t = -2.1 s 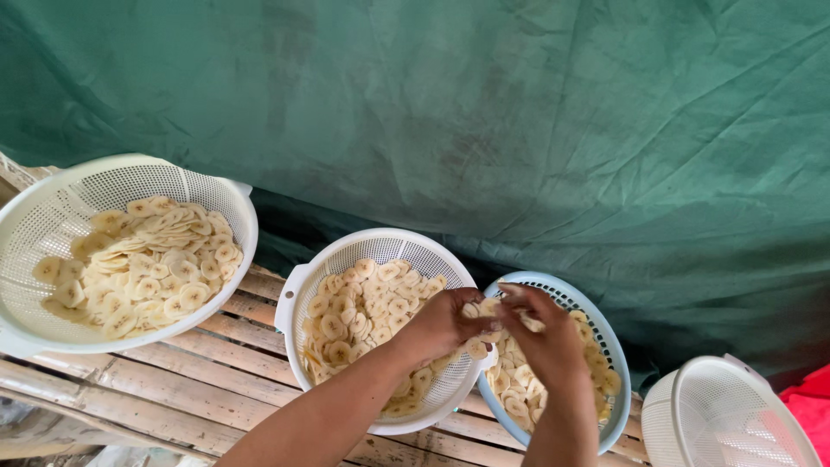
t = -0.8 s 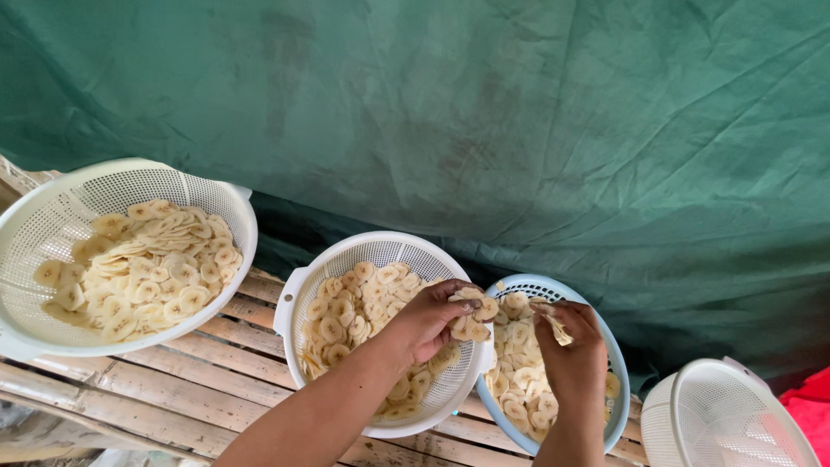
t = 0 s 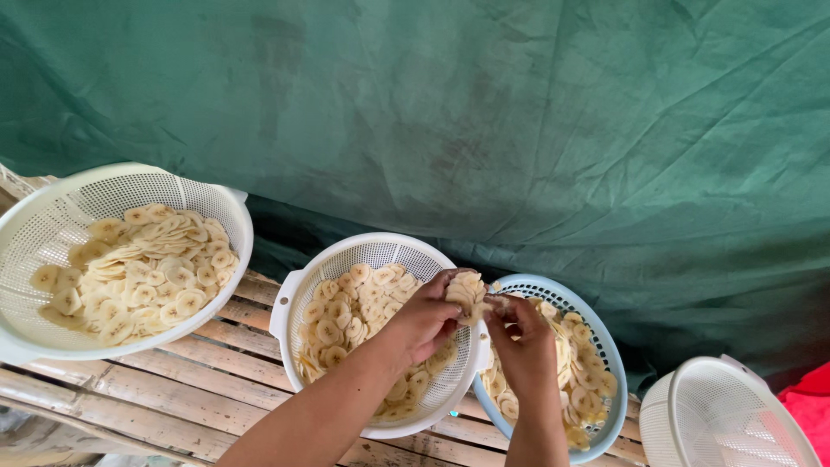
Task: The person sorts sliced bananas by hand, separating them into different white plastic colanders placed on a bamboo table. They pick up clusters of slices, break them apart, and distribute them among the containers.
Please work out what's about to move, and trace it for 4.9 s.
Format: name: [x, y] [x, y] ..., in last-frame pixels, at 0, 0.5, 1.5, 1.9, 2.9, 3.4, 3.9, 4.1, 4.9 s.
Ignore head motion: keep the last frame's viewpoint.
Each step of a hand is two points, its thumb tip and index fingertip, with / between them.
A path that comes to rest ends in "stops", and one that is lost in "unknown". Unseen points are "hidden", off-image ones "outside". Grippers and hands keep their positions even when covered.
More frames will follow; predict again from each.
cluster of banana slices: [467, 294] [469, 294] [481, 304] [477, 306] [469, 310] [469, 322] stops
left hand: [462, 313]/[473, 275] [453, 278]/[474, 268] [464, 290]/[486, 282] [474, 297]/[487, 285] [453, 289]/[476, 294] [462, 297]/[483, 299] [461, 299]/[481, 295] [458, 298]/[482, 294] [465, 301]/[481, 295]
right hand: [486, 315]/[491, 298] [480, 312]/[487, 292] [517, 296]/[520, 294] [509, 301]/[508, 298] [535, 313]/[539, 300] [492, 312]/[489, 296] [493, 311]/[493, 293] [503, 309]/[501, 291] [492, 306]/[494, 286]

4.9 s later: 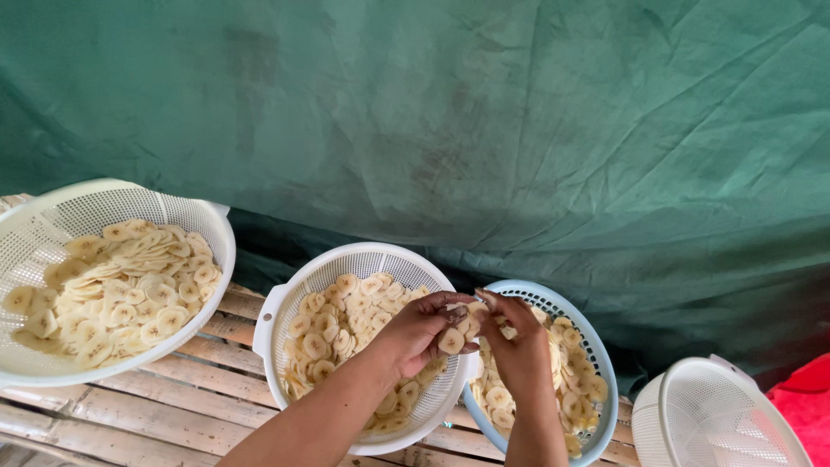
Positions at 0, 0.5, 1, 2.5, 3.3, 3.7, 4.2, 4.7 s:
cluster of banana slices: [463, 328] [461, 311] [462, 305] [462, 300] [467, 299] [471, 306] [471, 301] [478, 318]
left hand: [457, 310]/[473, 303] [445, 306]/[465, 284] [443, 304]/[464, 275] [455, 306]/[470, 292] [462, 312]/[470, 287] [472, 322]/[476, 298] [460, 309]/[471, 291] [468, 322]/[478, 306]
right hand: [484, 315]/[486, 294] [468, 335]/[481, 314] [483, 326]/[490, 313] [476, 315]/[475, 296] [481, 315]/[490, 301] [481, 308]/[484, 297] [578, 310]/[584, 309] [490, 311]/[490, 292]

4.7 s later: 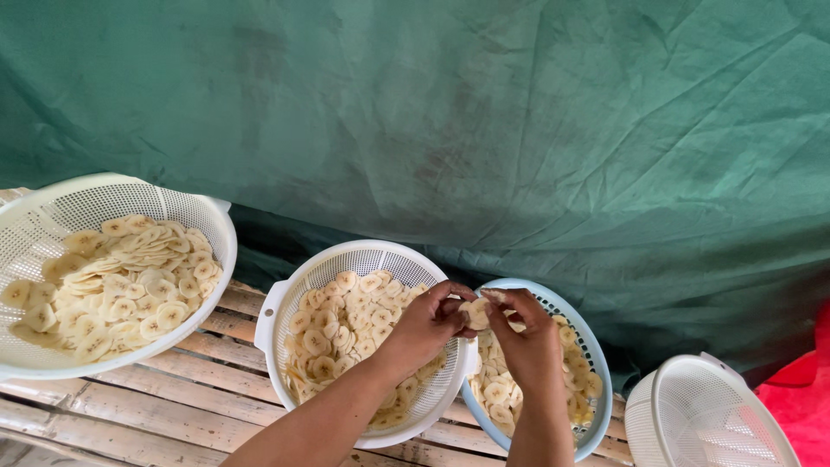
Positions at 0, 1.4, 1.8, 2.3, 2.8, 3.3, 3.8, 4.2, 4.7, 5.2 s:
cluster of banana slices: [476, 313] [470, 291] [473, 288] [468, 292] [454, 277] [466, 284] [457, 288] [472, 302] hidden hidden
left hand: [465, 316]/[476, 301] [458, 292]/[470, 276] [461, 301]/[470, 278] [449, 286]/[461, 272] [444, 290]/[449, 260] [452, 298]/[453, 260] [446, 285]/[445, 265] [460, 291]/[464, 273] [337, 323]/[356, 315] [323, 315]/[341, 301]
right hand: [488, 306]/[487, 287] [576, 306]/[581, 297] [483, 291]/[482, 276] [480, 299]/[482, 275] [525, 302]/[533, 288] [471, 289]/[476, 270] [571, 293]/[577, 283] [481, 301]/[480, 283] [604, 310]/[611, 308] [589, 308]/[593, 301]

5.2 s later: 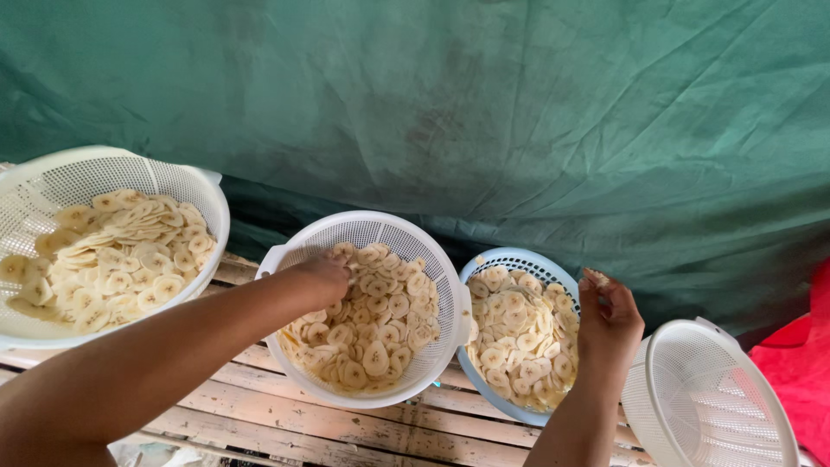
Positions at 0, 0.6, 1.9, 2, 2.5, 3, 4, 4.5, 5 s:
cluster of banana slices: hidden [315, 314] [425, 301] [425, 293] [421, 266] [419, 270] [411, 263] [429, 291] [427, 292]
left hand: [320, 297]/[337, 283] [305, 326]/[328, 307] [412, 291]/[425, 283] [410, 287]/[420, 272] [405, 269]/[418, 244] [409, 271]/[422, 247] [407, 272]/[415, 246] [420, 296]/[441, 268] [417, 291]/[438, 268]
right hand: [584, 282]/[589, 275] [574, 284]/[576, 277] [459, 263]/[453, 257] [464, 262]/[460, 252] [577, 280]/[585, 277] [500, 280]/[498, 270] [543, 289]/[545, 282] [459, 256]/[454, 246] [477, 253]/[476, 248]

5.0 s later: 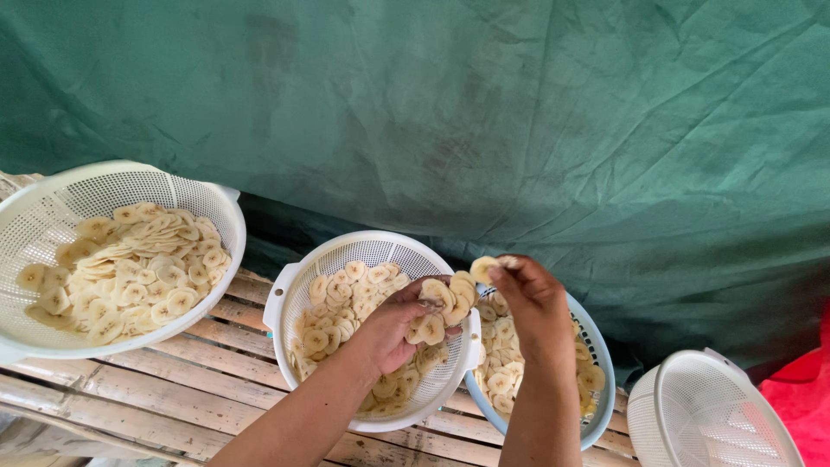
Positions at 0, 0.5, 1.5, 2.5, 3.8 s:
left hand: [431, 305]/[452, 283] [434, 295]/[447, 278] [425, 284]/[454, 275] [420, 277]/[456, 277] [417, 277]/[443, 263]
right hand: [492, 270]/[491, 265] [560, 310]/[564, 299] [455, 316]/[458, 286] [476, 312]/[481, 291] [449, 302]/[448, 287]

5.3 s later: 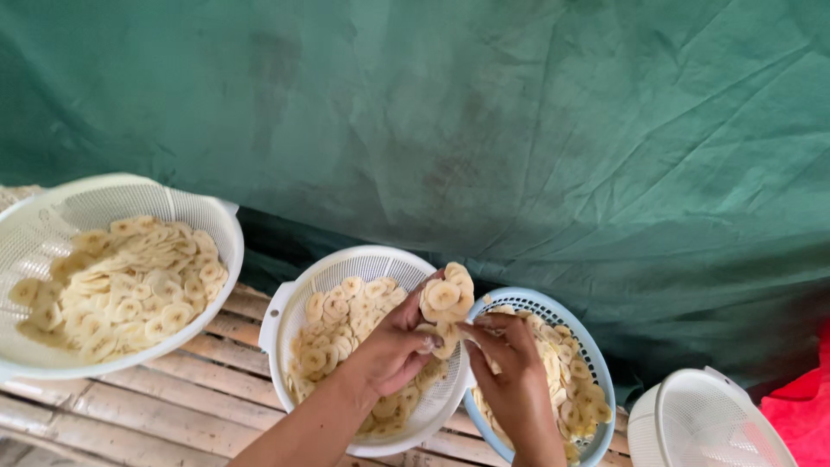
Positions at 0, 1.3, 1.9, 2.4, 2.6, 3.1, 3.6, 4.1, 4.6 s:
cluster of banana slices: [446, 306] [437, 294] [438, 293] [438, 293] [436, 294] [437, 292] [434, 289] [438, 288] [450, 296]
left hand: [433, 347]/[449, 274] [428, 326]/[438, 267] [424, 323]/[437, 265] [427, 327]/[439, 267] [427, 329]/[440, 267] [403, 283]/[440, 267] [385, 275]/[433, 262] [388, 277]/[437, 268] [425, 296]/[450, 273]
right hand: [470, 349]/[465, 326] [489, 320]/[489, 311] [449, 328]/[461, 315] [448, 328]/[461, 325] [480, 326]/[485, 324] [444, 339]/[454, 323] [590, 343]/[600, 337] [452, 336]/[451, 316] [462, 308]/[474, 288]

